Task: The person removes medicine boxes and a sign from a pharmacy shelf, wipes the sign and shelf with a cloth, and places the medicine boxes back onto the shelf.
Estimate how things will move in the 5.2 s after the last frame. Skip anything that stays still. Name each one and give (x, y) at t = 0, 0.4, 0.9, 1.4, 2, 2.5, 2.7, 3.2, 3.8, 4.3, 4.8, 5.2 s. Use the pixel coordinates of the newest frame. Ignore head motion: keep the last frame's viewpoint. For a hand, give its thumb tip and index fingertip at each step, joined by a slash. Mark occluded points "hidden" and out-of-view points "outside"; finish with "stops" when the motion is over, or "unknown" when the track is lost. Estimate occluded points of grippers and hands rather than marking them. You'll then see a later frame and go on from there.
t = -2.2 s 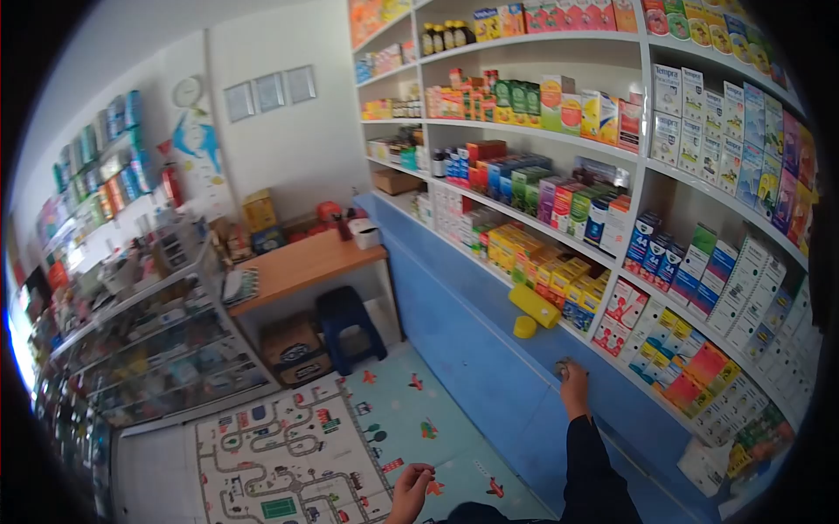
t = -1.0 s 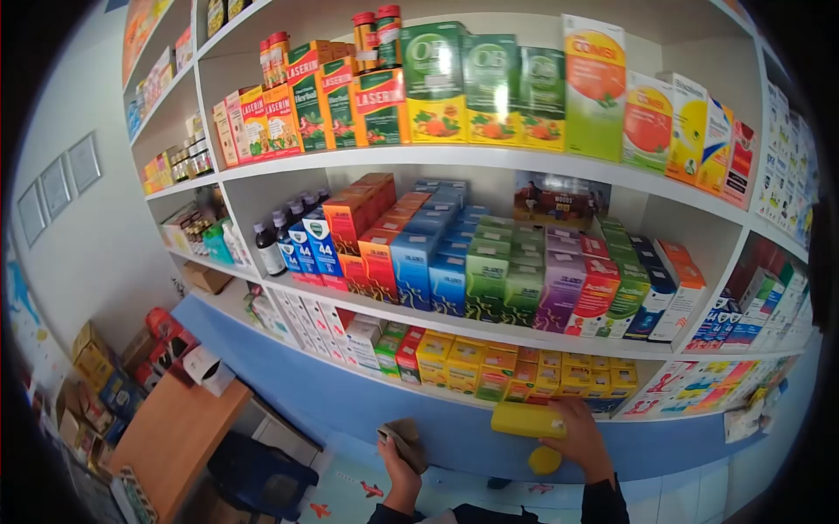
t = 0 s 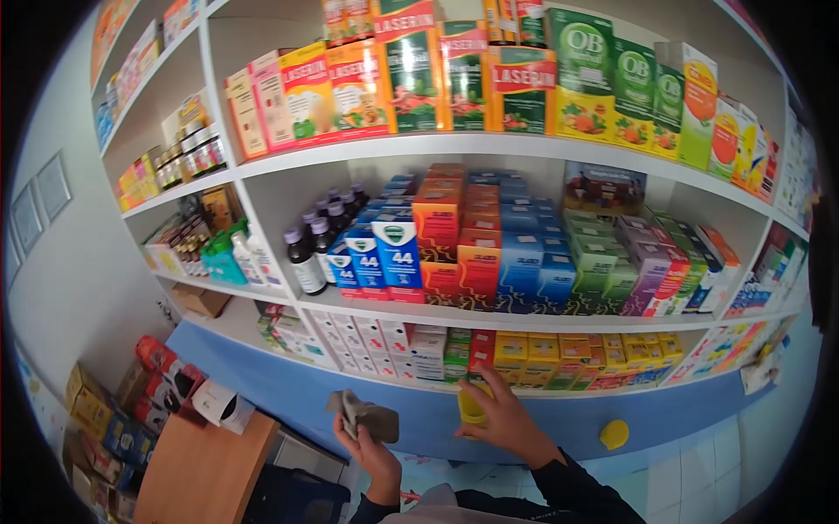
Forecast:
grey-brown cloth: (366, 418) (531, 446) (632, 426) (701, 395) (680, 404) (681, 405) (682, 407) (682, 412) (672, 403) (688, 413) (701, 407) (710, 402)
tall yellow plastic cup: (475, 403) (492, 404) (474, 405) (451, 405) (465, 405) stops
round yellow lid: (613, 434) (613, 434) (609, 439) (686, 396) (692, 392) stops
orange and white medicine box: (720, 275) (720, 275) (720, 275) (720, 275) (720, 275) (720, 275) (720, 275) (714, 373) (635, 425) (653, 415) (688, 397) (702, 388)
orange and white medicine box: (708, 240) (708, 240) (708, 240) (708, 240) (708, 240) (708, 240) (708, 240) (708, 240) (708, 240) (708, 240) (708, 240) (711, 261)
left hand: (362, 425)/(340, 408) (509, 495)/(520, 450) (498, 409)/(449, 403) (473, 405)/(435, 410) (592, 403)/(590, 396) (732, 298)/(736, 269) (735, 293)/(738, 266) (721, 388)/(730, 382) (655, 431)/(653, 405) (662, 431)/(652, 397) (685, 413)/(697, 373) (723, 258)/(722, 212)
right hand: (458, 431)/(465, 385) (518, 466)/(527, 427) (623, 438)/(638, 417) (692, 398)/(705, 387) (677, 402)/(684, 392) (680, 405)/(685, 396) (680, 407)/(684, 397) (680, 406)/(684, 398) (666, 417)/(672, 412) (704, 398)/(691, 405) (679, 410)/(699, 385) (694, 401)/(720, 389)

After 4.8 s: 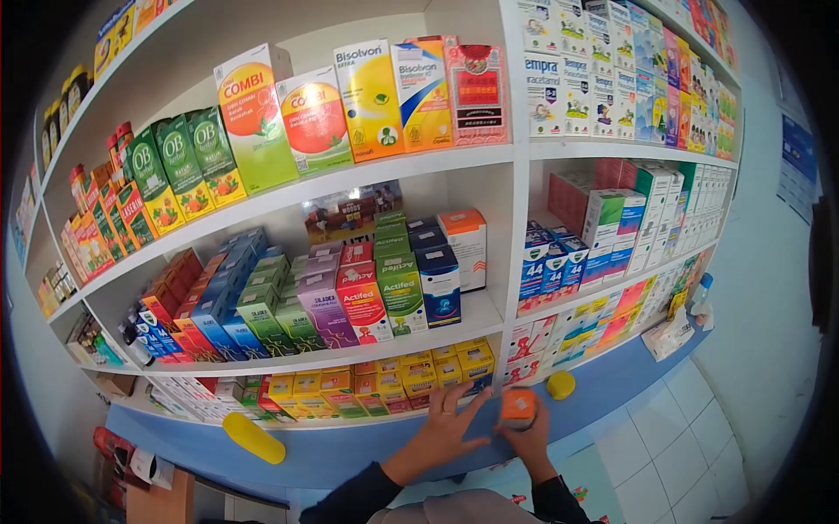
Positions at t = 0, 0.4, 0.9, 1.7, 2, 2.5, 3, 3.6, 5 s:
grey-brown cloth: (549, 413) (570, 401) (570, 400) (571, 399) (568, 397) (554, 383) (536, 367) (521, 412) (570, 461)
orange and white medicine box: (518, 407) (559, 385) (559, 385) (559, 385) (561, 382) (562, 382) (585, 383) stops
orange and white medicine box: (465, 248) (473, 250) (463, 196) (509, 413) (511, 420) (516, 415) (511, 413) (505, 413) (542, 398)
left hand: (487, 437)/(482, 392) (480, 243)/(463, 186) (469, 216)/(456, 164) (510, 429)/(502, 389) (514, 433)/(503, 394) (528, 422)/(511, 395) (524, 427)/(505, 402) (516, 427)/(503, 405) (546, 415)/(535, 382)
right hand: (495, 429)/(523, 394) (545, 404)/(583, 383) (546, 405)/(582, 384) (543, 404)/(580, 384) (552, 393)/(580, 372) (556, 394)/(578, 378) (528, 399)/(529, 381) (539, 408)/(526, 425) (591, 443)/(580, 451)

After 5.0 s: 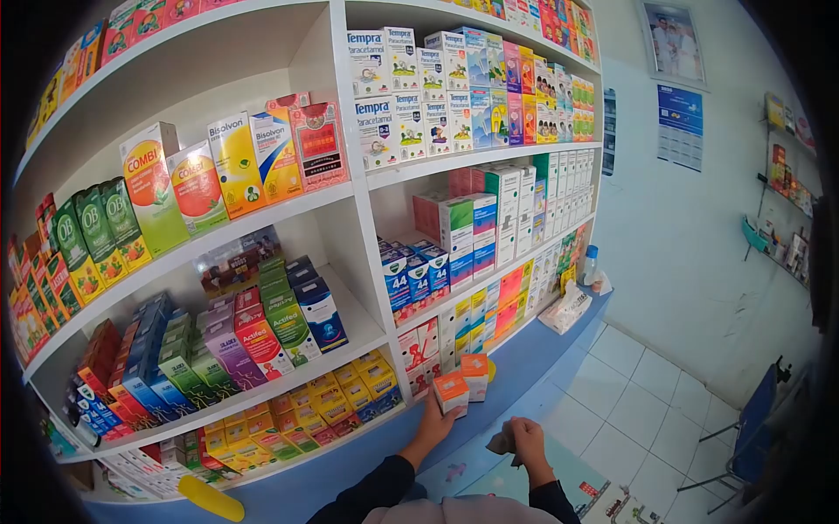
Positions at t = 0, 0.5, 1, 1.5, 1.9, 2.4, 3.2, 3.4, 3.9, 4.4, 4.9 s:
grey-brown cloth: (503, 441) (479, 407) (466, 419) (467, 416) (466, 416) (467, 419) (449, 457) (443, 486) (404, 517) (386, 481) (403, 460)
orange and white medicine box: (452, 394) (469, 379) stops
BUKA/TUTUP picture sign: (241, 262) (241, 262) (265, 251) (240, 279) (235, 283) (236, 262) (230, 347) (269, 419) (342, 462) (348, 473) (355, 471)
left hand: (462, 408)/(440, 382) (448, 414)/(444, 389) (252, 263)/(249, 259) (214, 240)/(212, 232) (215, 234)/(212, 224) (193, 301)/(194, 280) (140, 436)/(137, 428) (170, 496)/(169, 492) (289, 519)/(290, 513) (334, 517)/(332, 510) (361, 517)/(336, 495)
right hand: (516, 420)/(509, 431) (469, 405)/(479, 403) (458, 414)/(463, 412) (462, 409)/(463, 405) (462, 410)/(465, 405) (462, 413)/(466, 414) (443, 450)/(447, 451) (447, 475)/(449, 476) (416, 506)/(413, 496) (376, 481)/(382, 477) (401, 460)/(405, 438)

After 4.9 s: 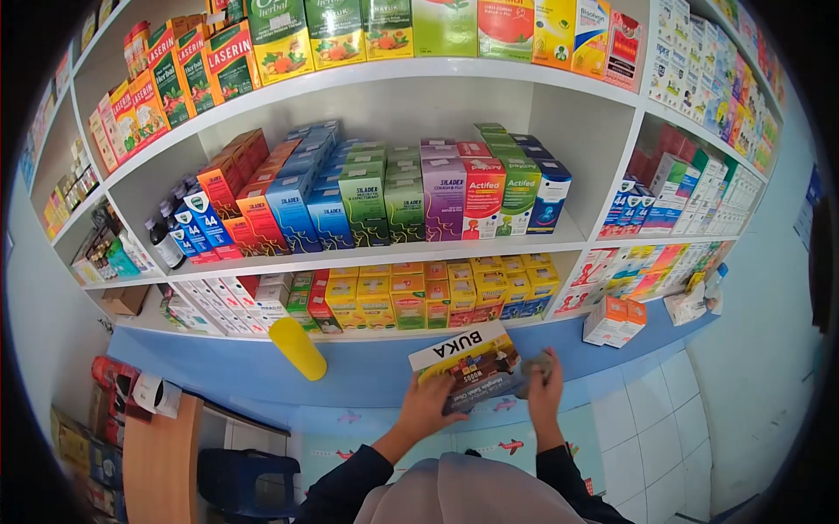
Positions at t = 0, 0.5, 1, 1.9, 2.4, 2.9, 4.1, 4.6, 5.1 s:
grey-brown cloth: (535, 371) (505, 344) (456, 343) (513, 341) (437, 353) (443, 408) (484, 405) (530, 365) (475, 360)
BUKA/TUTUP picture sign: (468, 365) (464, 370) (478, 368) (466, 372) (478, 371) (474, 376) (453, 391) (451, 397) (457, 381)
left hand: (461, 416)/(449, 384) (446, 416)/(421, 358) (447, 417)/(416, 353) (448, 415)/(416, 352) (427, 379)/(413, 345) (430, 384)/(419, 353) (422, 414)/(425, 405) (402, 371)/(410, 381) (396, 364)/(416, 368)
right hand: (534, 370)/(546, 350) (489, 369)/(490, 351) (449, 366)/(447, 349) (512, 370)/(509, 348) (440, 375)/(430, 362) (460, 417)/(446, 413) (484, 398)/(487, 391) (525, 366)/(540, 351) (452, 388)/(460, 363)

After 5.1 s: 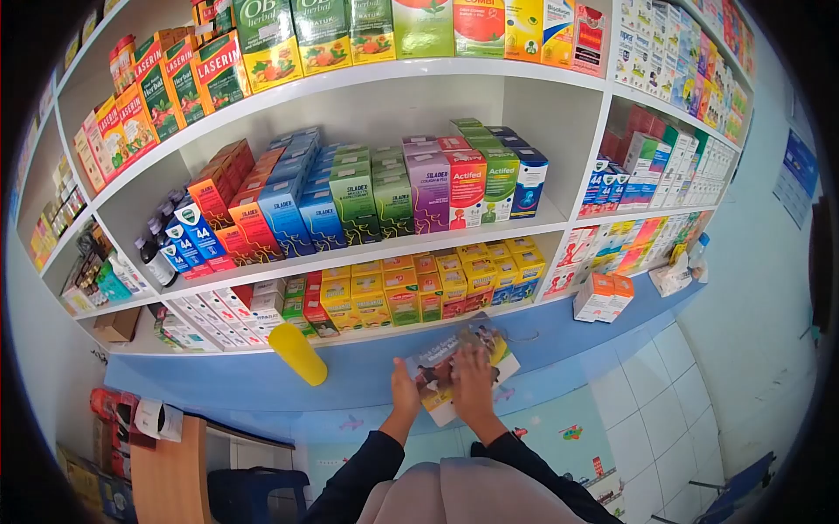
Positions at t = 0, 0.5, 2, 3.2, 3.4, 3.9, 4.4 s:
grey-brown cloth: (473, 346) (401, 355) (498, 331) (426, 375) (403, 387) (357, 387) (361, 395)
BUKA/TUTUP picture sign: (458, 369) (458, 362) (460, 377) (337, 416) (246, 447) (221, 393) (216, 381)
left hand: (396, 359)/(416, 362) (368, 368)/(403, 354) (409, 355)/(421, 368) (277, 450)/(295, 432) (238, 487)/(242, 463) (223, 430)/(226, 418) (224, 413)/(240, 423)
right hand: (454, 376)/(459, 351) (407, 387)/(397, 368) (499, 355)/(499, 333) (427, 385)/(407, 363) (397, 391)/(381, 379) (352, 382)/(344, 372) (360, 386)/(356, 376)

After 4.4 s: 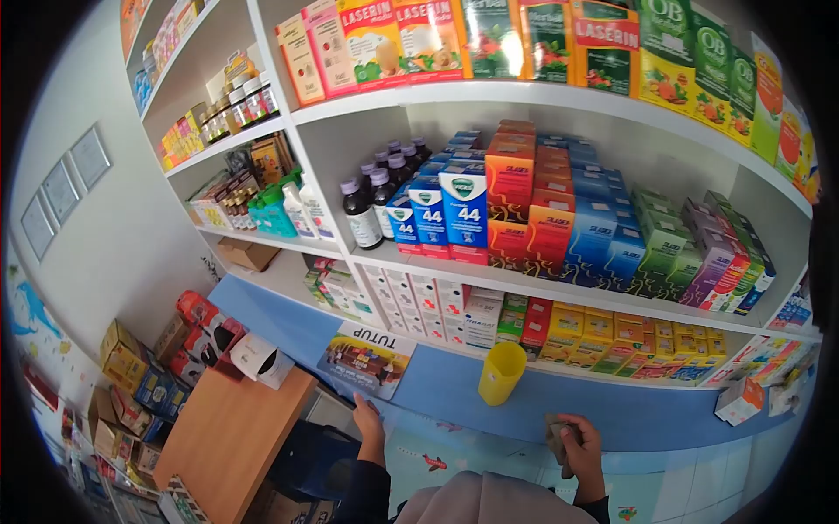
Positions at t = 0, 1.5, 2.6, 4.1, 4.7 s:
grey-brown cloth: (558, 439) (621, 431) (777, 381) (741, 420) hidden
dark blue medicine box: (758, 286) (758, 286) (759, 357) (707, 411) (726, 395)
left hand: (361, 394)/(375, 410) (449, 373)/(450, 369) (721, 403)/(727, 382) (705, 429)/(702, 402) (694, 422)/(694, 406)
right hand: (563, 430)/(561, 419) (648, 426)/(638, 407) (766, 376)/(780, 362) (736, 421)/(737, 401) (725, 407)/(739, 382)

